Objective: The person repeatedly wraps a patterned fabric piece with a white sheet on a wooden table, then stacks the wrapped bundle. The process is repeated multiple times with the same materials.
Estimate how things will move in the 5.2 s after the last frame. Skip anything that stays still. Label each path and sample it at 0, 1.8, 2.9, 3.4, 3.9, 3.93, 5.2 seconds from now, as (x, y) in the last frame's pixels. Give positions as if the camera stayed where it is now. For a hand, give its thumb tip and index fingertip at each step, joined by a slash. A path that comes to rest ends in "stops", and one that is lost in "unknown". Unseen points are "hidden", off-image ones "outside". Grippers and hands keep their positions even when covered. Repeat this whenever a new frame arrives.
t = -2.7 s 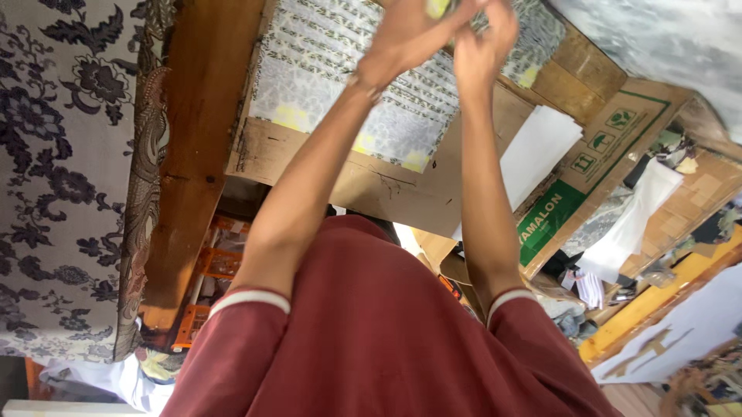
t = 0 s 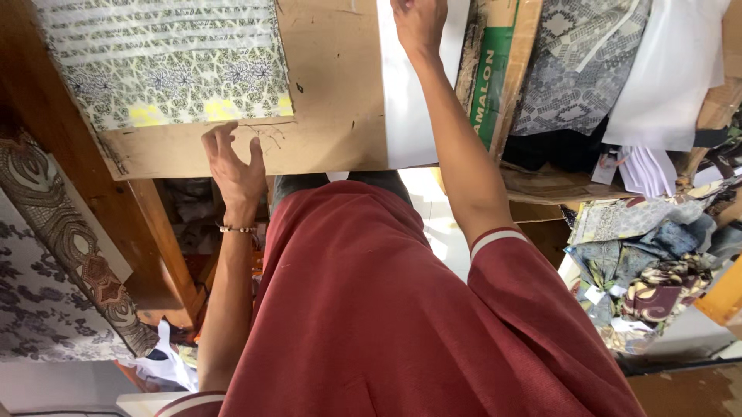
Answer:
green patterned fabric piece: hidden hidden hidden hidden outside outside (172, 121)
translucent white sheet: hidden (212, 101) (149, 95) stops

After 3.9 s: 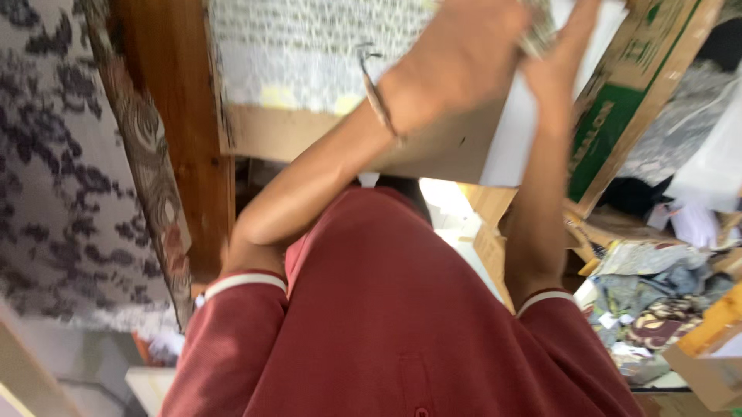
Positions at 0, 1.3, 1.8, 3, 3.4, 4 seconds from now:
green patterned fabric piece: (537, 29) (295, 117) (301, 140) (293, 133) stops
translucent white sheet: hidden hidden hidden (514, 123) (560, 136) (540, 173)
left hand: (516, 50)/(521, 31) (229, 103)/(223, 110) (228, 131)/(225, 125) (251, 146)/(218, 145) (436, 140)/(420, 119) (510, 165)/(504, 167)
right hand: (494, 35)/outside (380, 125)/(386, 112) (398, 140)/(404, 131) (518, 63)/(532, 51) (565, 71)/(575, 69) (497, 192)/(506, 156)

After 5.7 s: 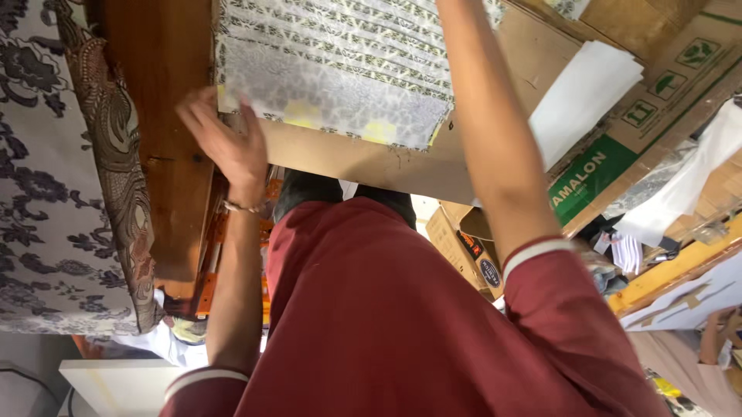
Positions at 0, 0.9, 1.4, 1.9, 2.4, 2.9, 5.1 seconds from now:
green patterned fabric piece: hidden hidden outside outside (462, 184) (339, 97) (330, 101)

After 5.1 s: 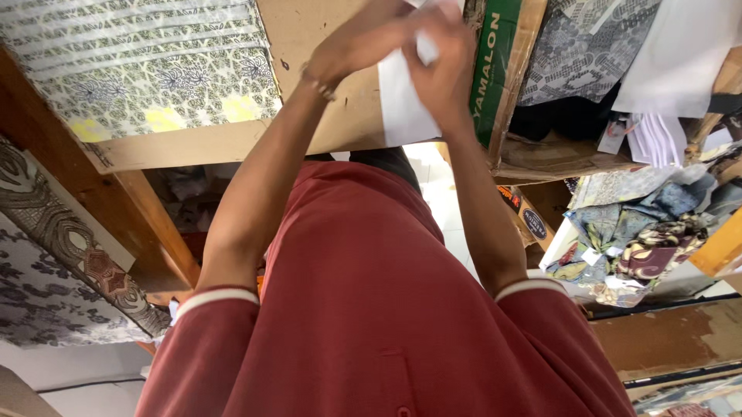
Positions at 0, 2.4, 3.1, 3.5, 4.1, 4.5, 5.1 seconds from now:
green patterned fabric piece: hidden hidden hidden (326, 43) (166, 155) (175, 120) (165, 109)
translucent white sheet: (415, 64) (299, 99) (299, 99) (299, 99) (299, 99) hidden hidden
left hand: (425, 20)/(420, 12) (67, 115)/(44, 112) unknown

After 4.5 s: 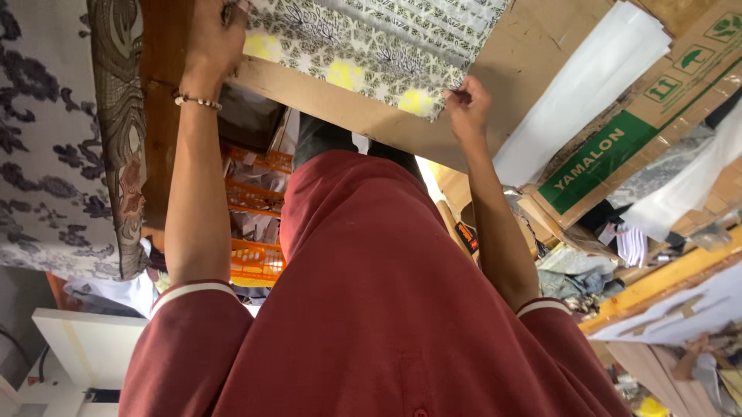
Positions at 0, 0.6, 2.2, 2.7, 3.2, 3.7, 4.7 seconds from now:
translucent white sheet: hidden hidden hidden (535, 118) (565, 121) (668, 147) (349, 61)
left hand: (239, 6)/outside (254, 19)/outside (385, 140)/(372, 116) (409, 155)/(400, 132) (414, 161)/(406, 143) (663, 166)/(649, 159) (262, 32)/(244, 13)
right hand: (444, 92)/(455, 95) (429, 92)/(467, 58) unknown

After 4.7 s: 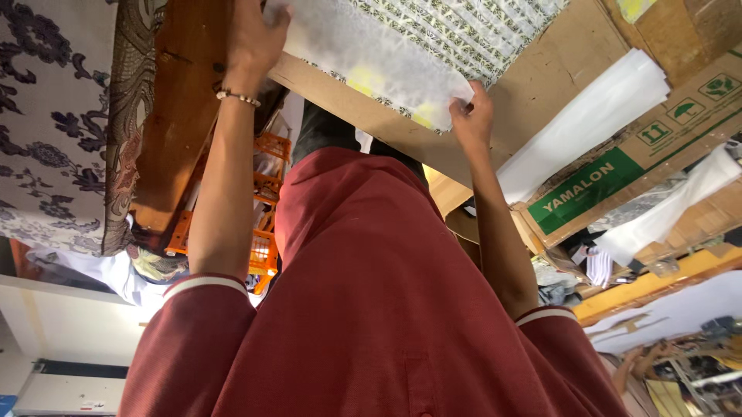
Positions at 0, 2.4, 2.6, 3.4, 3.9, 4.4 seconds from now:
green patterned fabric piece: hidden hidden hidden (635, 220) (417, 153) (386, 78)
translucent white sheet: (373, 56) (387, 49) (387, 49) (387, 49) (387, 49) hidden
left hand: (289, 10)/outside outside outside unknown

